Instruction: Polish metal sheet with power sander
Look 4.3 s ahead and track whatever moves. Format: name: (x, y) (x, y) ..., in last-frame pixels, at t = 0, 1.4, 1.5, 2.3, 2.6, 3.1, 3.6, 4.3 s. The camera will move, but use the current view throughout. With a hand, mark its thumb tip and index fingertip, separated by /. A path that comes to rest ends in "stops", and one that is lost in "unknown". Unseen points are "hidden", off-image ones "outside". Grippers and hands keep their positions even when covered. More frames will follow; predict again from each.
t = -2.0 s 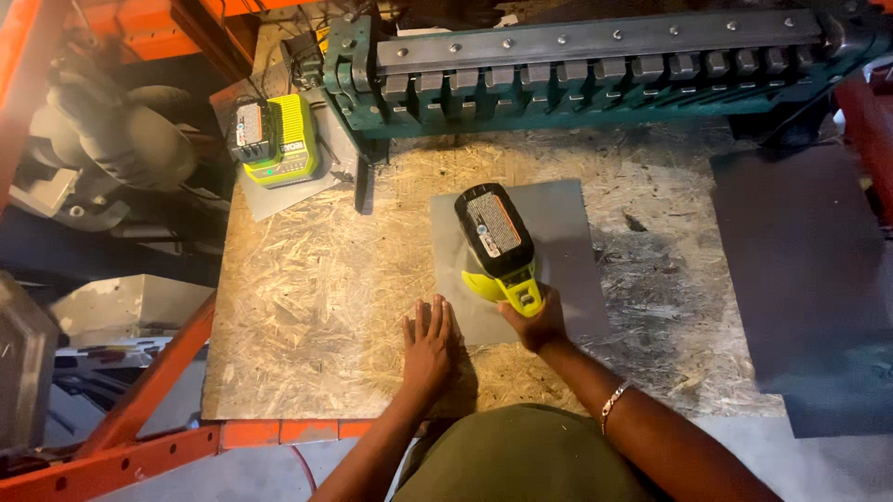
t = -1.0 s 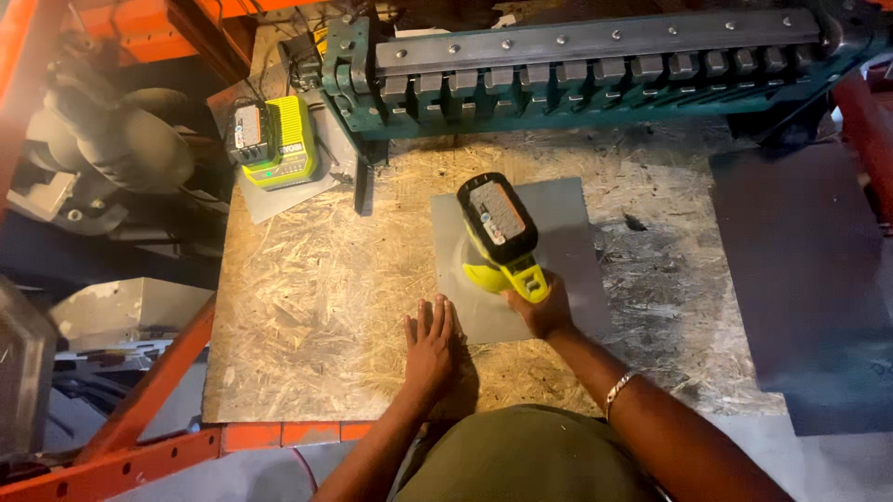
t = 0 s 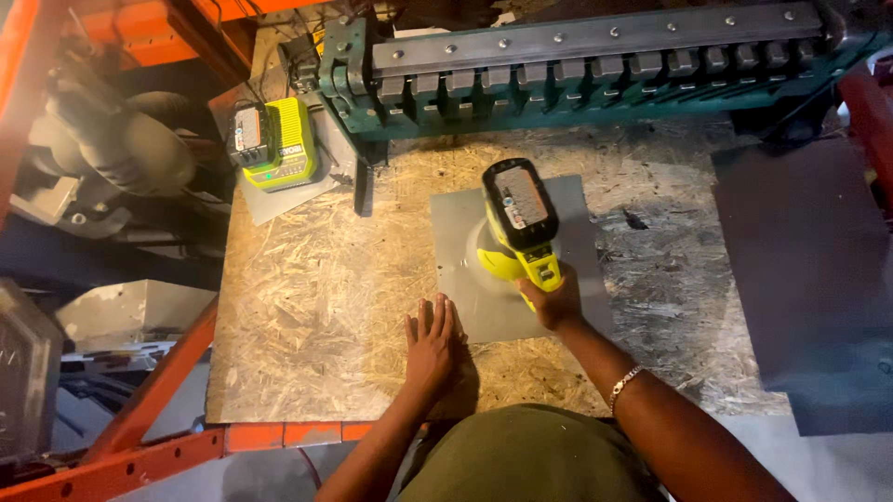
yellow-green cordless power sander: (520, 230) (512, 260) (515, 265) (514, 257) (526, 248) (503, 240) (557, 267) (576, 287)
right hand: (516, 280)/(526, 276) (506, 312)/(533, 298) (501, 317)/(537, 299) (511, 307)/(527, 307) (514, 301)/(540, 293) (498, 291)/(514, 289) (540, 316)/(573, 302) (574, 339)/(585, 337)

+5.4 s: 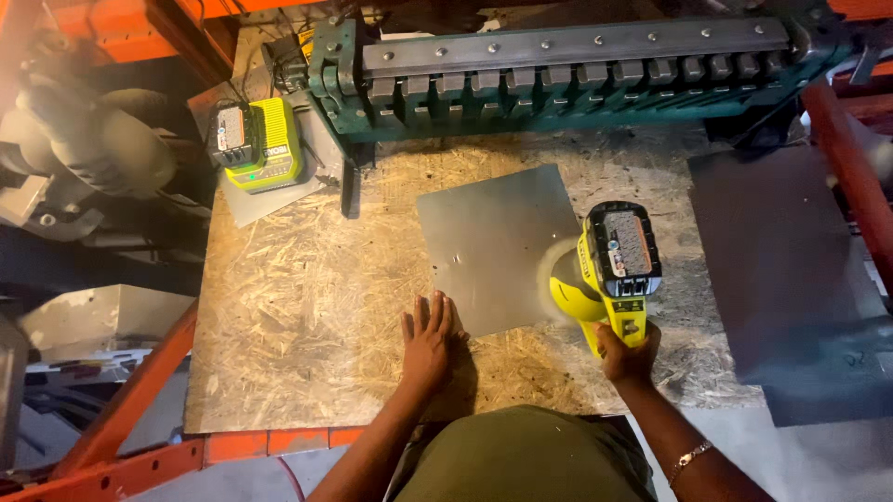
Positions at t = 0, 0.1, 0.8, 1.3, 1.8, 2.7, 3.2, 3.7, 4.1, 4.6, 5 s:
yellow-green cordless power sander: (608, 276) (612, 272) (598, 269) (612, 260) (614, 258) (556, 257) (538, 253) (581, 256) (596, 245) (623, 244) (608, 243)
right hand: (597, 324)/(604, 339) (602, 323)/(611, 339) (583, 319)/(595, 326) (600, 309)/(606, 317) (603, 308)/(611, 312) (545, 309)/(558, 309) (533, 309)/(546, 303) (563, 309)/(577, 307) (586, 295)/(597, 297) (606, 296)/(623, 297) (596, 289)/(618, 287)

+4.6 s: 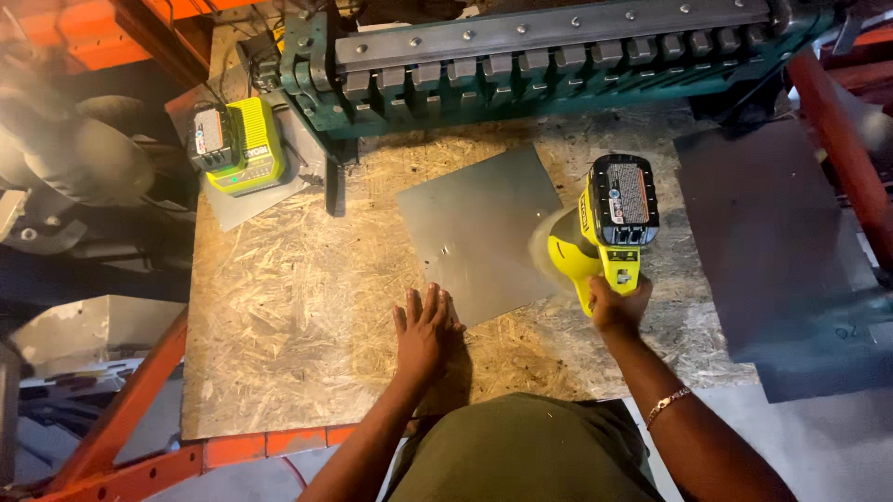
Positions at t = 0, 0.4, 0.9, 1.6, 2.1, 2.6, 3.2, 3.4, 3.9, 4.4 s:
yellow-green cordless power sander: (607, 230) (593, 230) (586, 228) (571, 231) (548, 242) (539, 242) (537, 243) (548, 240) (535, 246) (553, 246)
right hand: (592, 284)/(609, 284) (582, 277)/(604, 273) (571, 276)/(589, 275) (560, 281)/(571, 282) (541, 295)/(554, 292) (530, 295)/(543, 291) (530, 295)/(556, 288) (542, 294)/(557, 292) (524, 299)/(555, 289) (539, 299)/(559, 295)

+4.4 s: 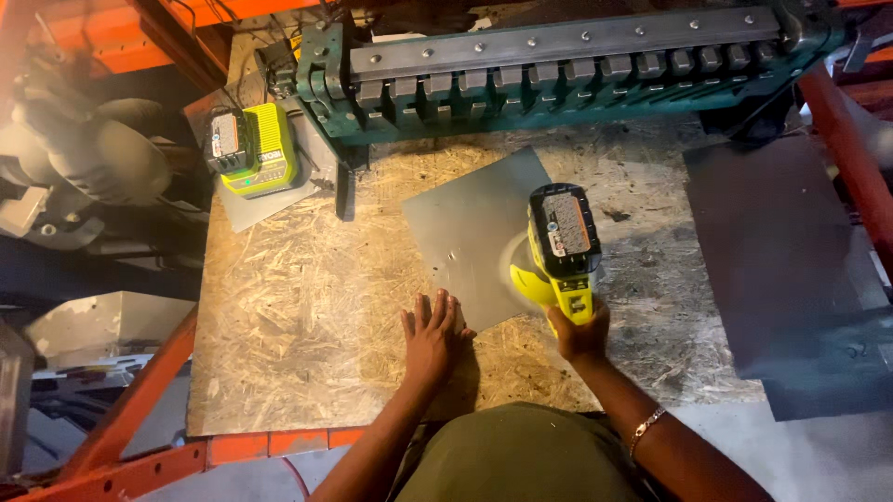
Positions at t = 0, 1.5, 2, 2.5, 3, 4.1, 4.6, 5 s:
yellow-green cordless power sander: (560, 255) (536, 242) (550, 240) (533, 241) (510, 253) (515, 248) (555, 238) (523, 259)
left hand: (470, 331)/(453, 297) (470, 332)/(454, 297) (470, 333)/(454, 298) (470, 333)/(456, 298) (444, 336)/(455, 313) (452, 342)/(461, 315) (454, 319)/(469, 306) (439, 258)/(428, 226)
right hand: (544, 307)/(564, 304) (530, 288)/(557, 287) (534, 284)/(563, 280) (527, 290)/(541, 291) (495, 305)/(519, 298) (504, 297)/(536, 289) (545, 285)/(559, 290) (525, 312)/(542, 308)

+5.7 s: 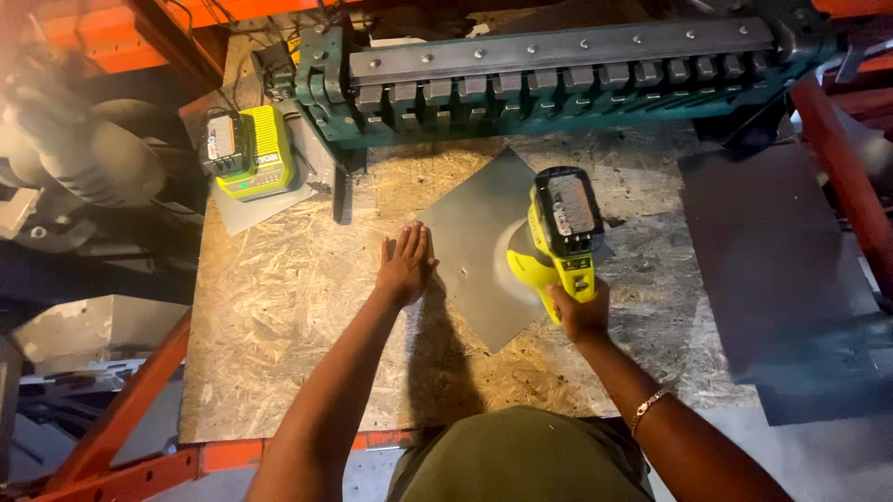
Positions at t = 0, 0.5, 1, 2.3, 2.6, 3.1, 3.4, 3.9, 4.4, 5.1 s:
yellow-green cordless power sander: (560, 240) (498, 284) (557, 271) (565, 256) (558, 256) (534, 282) (571, 266) (498, 297) (541, 264) (523, 235)
right hand: (550, 287)/(560, 293) (503, 333)/(514, 322) (547, 324)/(558, 318) (558, 307)/(566, 316) (553, 305)/(565, 312) (532, 337)/(543, 332) (564, 317)/(572, 329) (504, 348)/(517, 338) (539, 315)/(547, 313) (526, 279)/(538, 286)

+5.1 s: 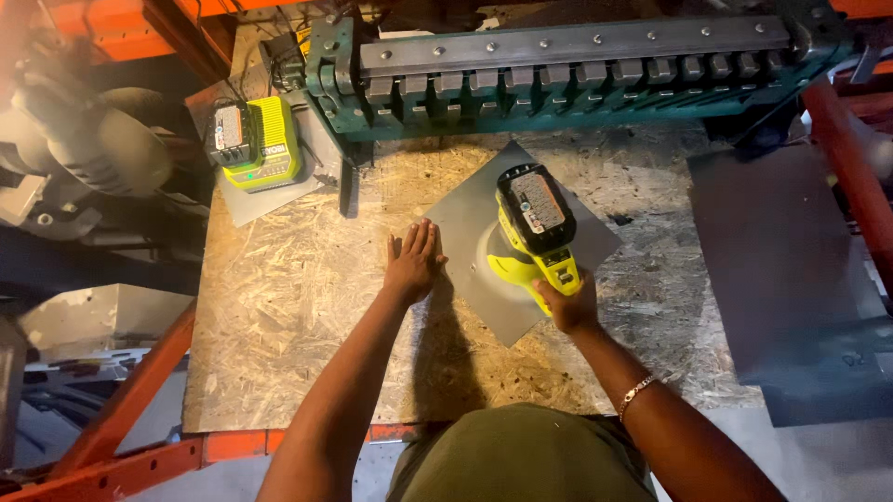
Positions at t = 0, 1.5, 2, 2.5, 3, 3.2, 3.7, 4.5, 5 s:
yellow-green cordless power sander: (532, 233) (518, 221) (595, 210) (604, 212) (600, 232) (618, 218) (542, 237) (578, 226) (536, 244)
right hand: (534, 276)/(545, 284) (520, 264)/(536, 263) (574, 255)/(583, 262) (585, 254)/(597, 270) (582, 278)/(594, 286) (600, 259)/(624, 261) (546, 282)/(558, 284) (565, 274)/(574, 279) (533, 294)/(546, 289)

